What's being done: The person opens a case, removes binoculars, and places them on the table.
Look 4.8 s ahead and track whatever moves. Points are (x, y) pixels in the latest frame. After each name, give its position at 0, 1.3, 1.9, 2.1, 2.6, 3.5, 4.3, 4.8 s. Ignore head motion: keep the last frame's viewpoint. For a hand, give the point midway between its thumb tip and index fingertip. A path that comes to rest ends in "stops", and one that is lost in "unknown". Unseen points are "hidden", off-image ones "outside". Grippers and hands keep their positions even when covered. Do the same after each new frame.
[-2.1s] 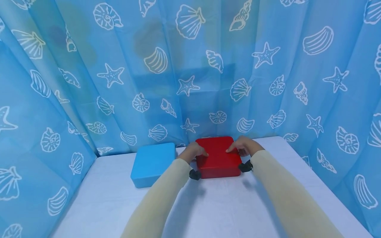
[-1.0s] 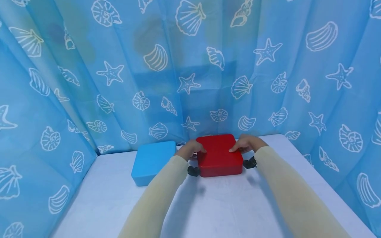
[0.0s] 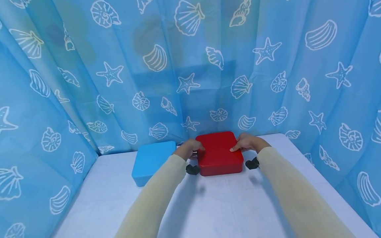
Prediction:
red square tin lid: (219, 149) (218, 149) (218, 148) (218, 148) (217, 147) (220, 155) (223, 171) (227, 185)
left hand: (205, 148) (201, 149) (202, 148) (201, 147) (201, 147) (200, 154) (202, 167) (203, 180)
right hand: (233, 146) (234, 145) (234, 144) (234, 143) (233, 142) (237, 148) (242, 162) (246, 174)

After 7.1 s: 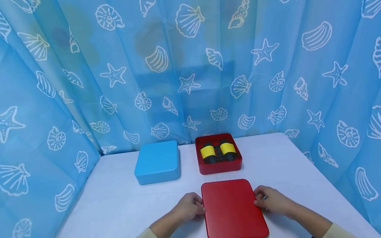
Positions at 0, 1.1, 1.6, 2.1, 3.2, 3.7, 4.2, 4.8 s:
left hand: (208, 203) (206, 203) (204, 168) (209, 153) (208, 152) unknown
right hand: (254, 196) (253, 195) (250, 172) (231, 150) (219, 152) (219, 152) (218, 153) (219, 148)

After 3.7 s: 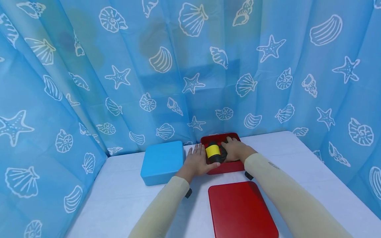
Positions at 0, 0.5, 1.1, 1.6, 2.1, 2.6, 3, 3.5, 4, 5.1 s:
yellow and black binoculars: (223, 151) (223, 150) (224, 146) (234, 142) (248, 140) (264, 139) (269, 145) (269, 150) stops
right hand: (224, 152) (224, 153) (225, 148) (234, 143) (248, 141) (262, 141) (267, 146) stops

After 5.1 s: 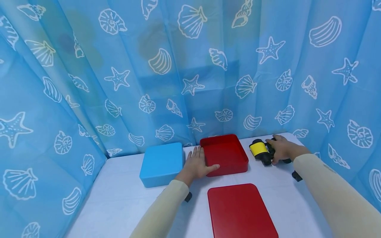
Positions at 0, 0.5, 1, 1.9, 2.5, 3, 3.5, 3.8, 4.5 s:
left hand: (212, 156) (212, 156) (196, 151) (155, 155) (148, 153) stops

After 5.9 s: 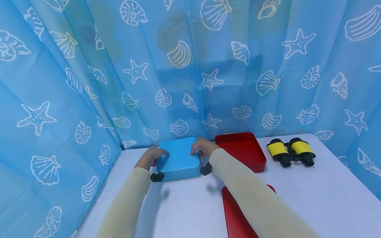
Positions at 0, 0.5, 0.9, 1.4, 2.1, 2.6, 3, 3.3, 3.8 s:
light blue square tin lid: (178, 155) (178, 154) (177, 153) (177, 152) (177, 153) (176, 156) (175, 162) (173, 166) (171, 175)
left hand: (166, 151) (164, 149) (162, 150) (162, 153) (163, 149) (162, 154) (160, 159) (159, 164) (156, 171)
right hand: (197, 149) (196, 149) (196, 149) (195, 148) (197, 149) (198, 149) (198, 154) (196, 157) (195, 164)

